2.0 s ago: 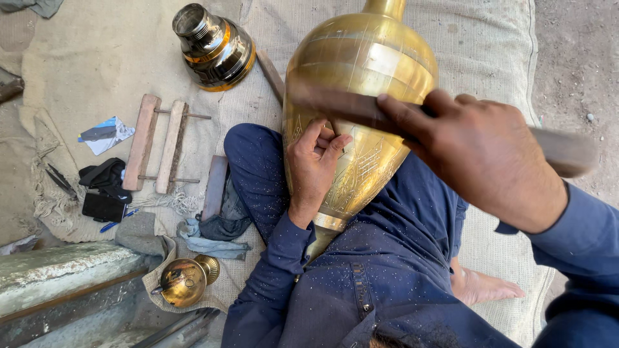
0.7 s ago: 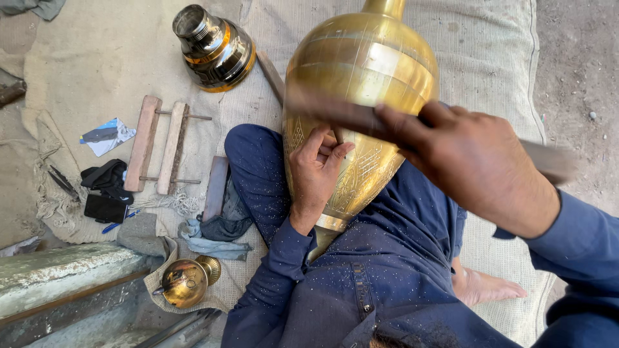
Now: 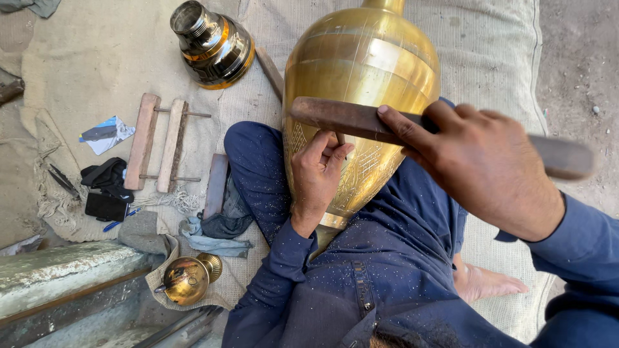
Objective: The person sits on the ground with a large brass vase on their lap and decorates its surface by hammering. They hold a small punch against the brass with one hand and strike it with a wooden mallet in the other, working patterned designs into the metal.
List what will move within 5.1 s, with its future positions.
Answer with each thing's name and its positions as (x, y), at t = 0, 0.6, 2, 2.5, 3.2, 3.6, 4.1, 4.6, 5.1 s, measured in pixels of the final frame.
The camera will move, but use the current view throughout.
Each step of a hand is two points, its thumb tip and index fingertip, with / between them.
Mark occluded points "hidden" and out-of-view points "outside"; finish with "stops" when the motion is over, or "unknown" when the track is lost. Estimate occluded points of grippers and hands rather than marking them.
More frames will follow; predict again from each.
wooden mallet stick: (430, 132) (426, 136) (451, 92) (435, 74) (439, 79) (437, 88) (453, 101) (442, 94) (440, 99)
small metal punch: (340, 140) (342, 141) (331, 123) (332, 117) (332, 120) (333, 123) (334, 127) stops
left hand: (352, 144)/(344, 132) (352, 150)/(340, 132) (341, 128)/(330, 109) (344, 128)/(329, 103) (344, 132)/(330, 108) (345, 134)/(331, 111) (348, 137)/(333, 114) (347, 140)/(333, 117) (347, 142)/(336, 119)
right hand: (404, 156)/(384, 111) (402, 158)/(385, 106) (444, 116)/(417, 55) (447, 116)/(420, 54) (439, 121)/(417, 62) (438, 133)/(415, 75) (448, 134)/(420, 81) (446, 134)/(421, 73) (442, 139)/(415, 79)

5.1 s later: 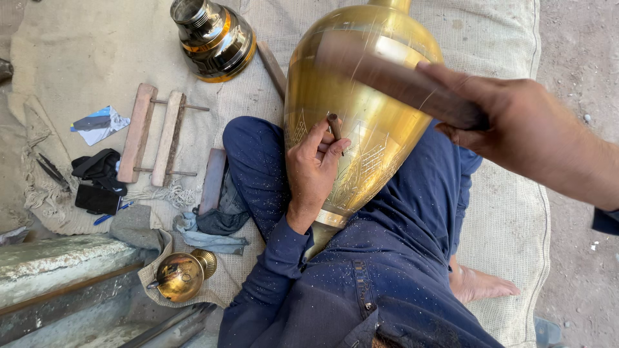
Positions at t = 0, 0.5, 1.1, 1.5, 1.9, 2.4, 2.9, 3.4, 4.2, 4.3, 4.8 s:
wooden mallet stick: (443, 101) (456, 114) (455, 119) (455, 120) (451, 121) (456, 128) (446, 122) (460, 133) (477, 101) (471, 86) (456, 75)
small metal punch: (336, 130) (337, 134) (338, 140) (338, 139) (339, 139) (339, 141) (339, 145) (340, 149) (342, 103) stops
left hand: (347, 140)/(337, 117) (349, 144)/(339, 122) (349, 147)/(338, 128) (348, 148)/(337, 126) (349, 150)/(340, 128) (350, 151)/(339, 128) (350, 155)/(341, 132) (349, 158)/(340, 137) (353, 115)/(342, 87) (354, 116)/(342, 88) (357, 117)/(341, 90)
right hand: (443, 140)/(419, 80) (449, 147)/(423, 97) (449, 154)/(426, 90) (448, 154)/(423, 87) (433, 155)/(415, 89) (455, 162)/(428, 105) (454, 162)/(428, 101) (462, 166)/(434, 115) (467, 118)/(459, 68) (461, 111)/(458, 53) (455, 108)/(437, 51)

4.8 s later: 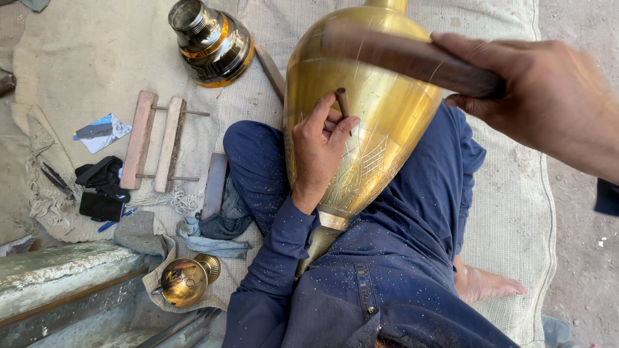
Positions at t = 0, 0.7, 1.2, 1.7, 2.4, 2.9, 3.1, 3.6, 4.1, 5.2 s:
wooden mallet stick: (455, 73) (456, 63) (463, 93) (457, 87) (455, 94) (459, 117) (455, 119) (459, 122) (455, 117) (448, 126)
small metal punch: (344, 105) (345, 107) (344, 111) (344, 112) (344, 113) (346, 119) (346, 119) (347, 125) (345, 122) (343, 131)
left hand: (357, 118)/(340, 91) (357, 120)/(343, 92) (356, 121)/(343, 94) (356, 125)/(344, 96) (356, 126)/(343, 98) (357, 129)/(345, 101) (357, 131)/(345, 103) (358, 133)/(346, 108) (356, 136)/(346, 110) (356, 141)/(345, 119)
right hand: (455, 107)/(435, 50) (458, 115)/(442, 52) (466, 113)/(445, 48) (461, 117)/(439, 60) (458, 136)/(440, 79) (454, 145)/(434, 83) (450, 145)/(434, 75) (451, 156)/(440, 97) (453, 157)/(441, 90) (443, 169)/(436, 109)

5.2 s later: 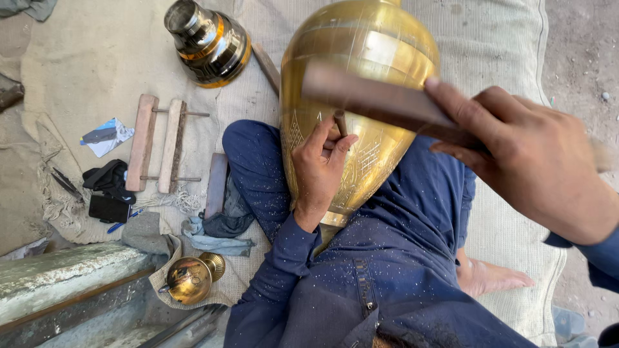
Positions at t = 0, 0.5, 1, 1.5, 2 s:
wooden mallet stick: (447, 118) (454, 134) (460, 136) (462, 149) (426, 164)
small metal punch: (342, 127) (343, 130) (343, 138) (332, 141) (371, 111)
left hand: (355, 136)/(343, 114) (353, 141)/(341, 121) (354, 144)/(341, 122) (342, 143)/(334, 130) (373, 126)/(388, 91)
right hand: (443, 163)/(434, 101) (446, 162)/(435, 97) (445, 173)/(425, 116) (466, 185)/(462, 120) (415, 192)/(440, 148)

